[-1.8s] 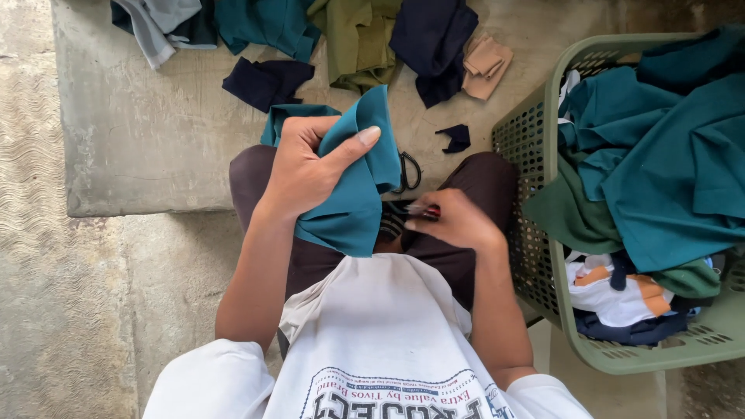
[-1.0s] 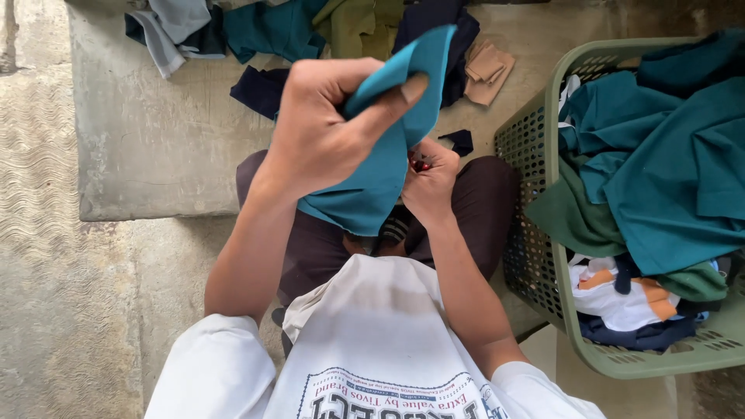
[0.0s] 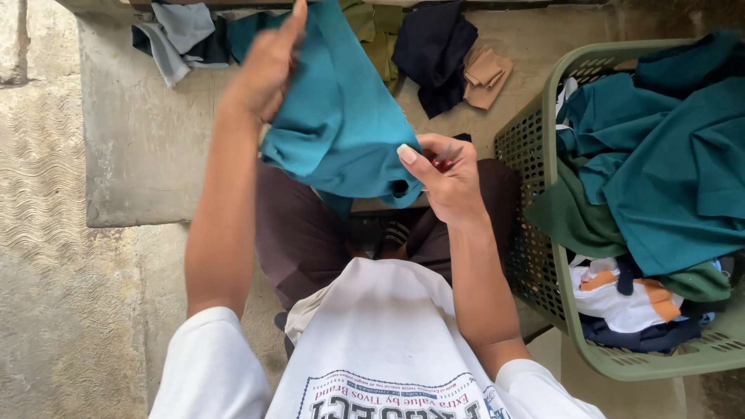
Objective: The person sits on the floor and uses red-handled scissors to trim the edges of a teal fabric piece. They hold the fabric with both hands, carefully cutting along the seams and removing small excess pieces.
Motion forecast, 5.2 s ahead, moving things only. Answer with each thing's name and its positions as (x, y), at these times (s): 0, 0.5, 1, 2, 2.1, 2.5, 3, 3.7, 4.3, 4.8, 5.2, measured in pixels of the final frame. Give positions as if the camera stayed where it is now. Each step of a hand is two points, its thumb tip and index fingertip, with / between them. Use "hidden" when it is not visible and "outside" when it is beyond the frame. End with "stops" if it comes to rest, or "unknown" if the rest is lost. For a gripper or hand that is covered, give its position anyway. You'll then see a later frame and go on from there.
teal fabric piece: (338, 122) (373, 156) (374, 137) (357, 115) (360, 115) (362, 119) (370, 123) (373, 128) (373, 132) (372, 173) (373, 188)
red-handled thread snips: (442, 164) (456, 141) (445, 178) (473, 173) (473, 174) (485, 169) (494, 163) (498, 154) (490, 154) (551, 101) (563, 62)
left hand: (285, 12)/(310, 40) (270, 151)/(347, 141) (369, 165)/(372, 139) (393, 178)/(390, 160) (390, 175)/(388, 159) (396, 172)/(392, 150) (403, 174)/(396, 152) (408, 174)/(402, 151) (407, 175)/(397, 152) (390, 215)/(386, 189) (382, 237)/(379, 218)
right hand: (401, 151)/(399, 157) (423, 133)/(412, 127) (409, 178)/(398, 157) (423, 153)/(422, 154) (426, 150)/(421, 150) (442, 144)/(435, 132) (450, 144)/(445, 137) (459, 132)/(454, 134) (441, 134)/(441, 135) (513, 79)/(506, 80) (523, 41)/(520, 45)

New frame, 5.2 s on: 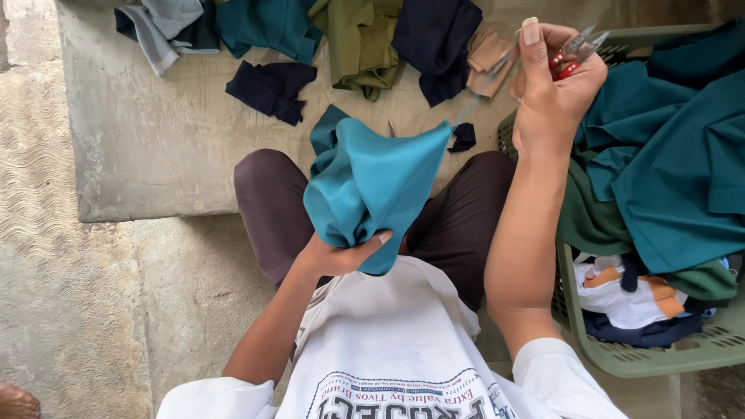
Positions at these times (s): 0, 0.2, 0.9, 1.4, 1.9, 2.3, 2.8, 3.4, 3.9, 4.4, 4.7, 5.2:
teal fabric piece: (372, 186) (369, 186) (378, 187) (376, 147) (372, 176) (362, 182) (371, 183) (374, 179) (373, 180) (371, 182) (366, 166) (367, 156)
red-handled thread snips: (573, 56) (560, 65) (474, 160) (464, 170) (462, 167) (456, 164) (477, 157) (505, 146) (506, 132) (493, 137) (433, 214) (433, 175)
left hand: (381, 236)/(378, 217) (380, 238)/(377, 205) (389, 256)/(386, 208) (326, 175)/(276, 88) (411, 172)/(380, 145) (394, 163)/(376, 160) (405, 171)/(364, 182) (402, 176)/(402, 176) (400, 184)/(401, 178) (395, 172)/(391, 158) (385, 139)/(376, 137) (393, 131)/(387, 123)
right hand: (532, 33)/(528, 37) (529, 39)/(521, 34) (425, 152)/(428, 151) (415, 164)/(416, 158) (419, 152)/(419, 153) (410, 148)/(410, 147) (441, 134)/(435, 139) (470, 110)/(460, 119) (472, 97)/(461, 104) (457, 124)/(458, 128) (422, 237)/(424, 224) (443, 137)/(396, 165)

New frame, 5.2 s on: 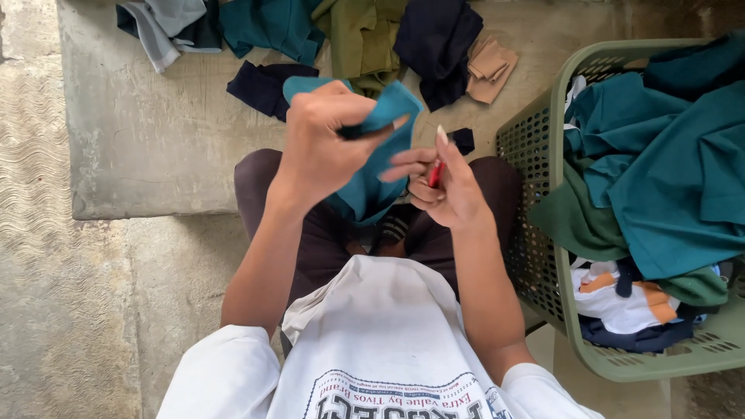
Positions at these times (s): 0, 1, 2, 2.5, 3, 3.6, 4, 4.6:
teal fabric piece: (370, 151) (357, 141) (325, 158) (327, 153) (339, 150) (345, 152) stops
red-handled thread snips: (435, 173) (446, 106) (457, 177) (445, 180) (432, 195) (437, 195) stops
left hand: (397, 127)/(391, 119) (368, 192)/(360, 159) (392, 159)/(393, 150) (395, 165)/(395, 160) (409, 169)/(413, 174) (421, 174)/(425, 172) (419, 175)/(424, 176) (411, 174)/(415, 186)
right hand: (446, 135)/(398, 162) (405, 99)/(402, 97) (410, 169)/(408, 159) (482, 171)/(428, 137) (442, 188)/(419, 168) (444, 190)/(433, 161) stops

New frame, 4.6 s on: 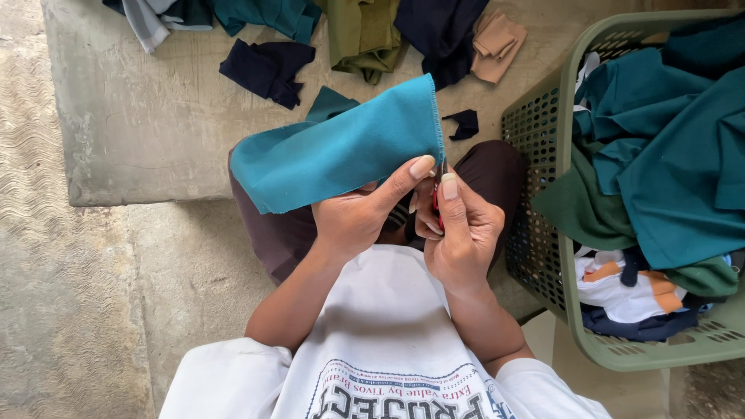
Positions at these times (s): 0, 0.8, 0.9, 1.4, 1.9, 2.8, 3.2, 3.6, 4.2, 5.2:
left hand: (410, 173)/(415, 186) (409, 173)/(419, 182) (411, 173)/(420, 183) (412, 171)/(419, 187) (411, 172)/(419, 179) (415, 171)/(421, 184) (417, 172)/(422, 186) (425, 171)/(428, 181) (427, 172)/(427, 175) (429, 173)/(428, 173)

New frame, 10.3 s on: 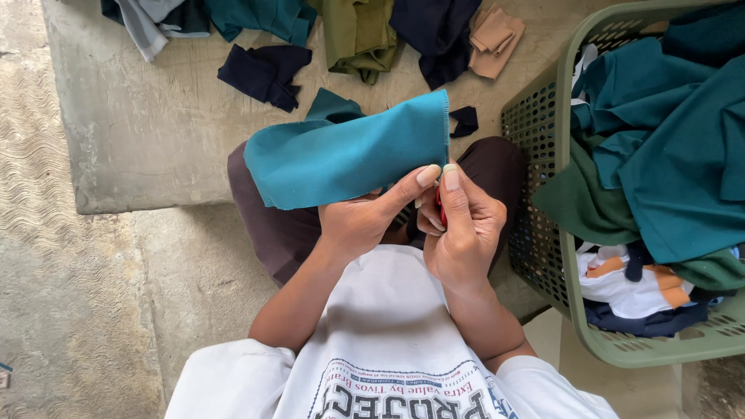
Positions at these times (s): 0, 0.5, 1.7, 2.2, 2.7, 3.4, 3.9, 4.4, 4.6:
right hand: (450, 181)/(440, 154) (449, 182)/(437, 155) (450, 180)/(432, 159) (449, 180)/(439, 154) (448, 184)/(439, 157) (450, 178)/(432, 161) (448, 179)/(439, 152) (449, 177)/(423, 177) (451, 176)/(425, 176)

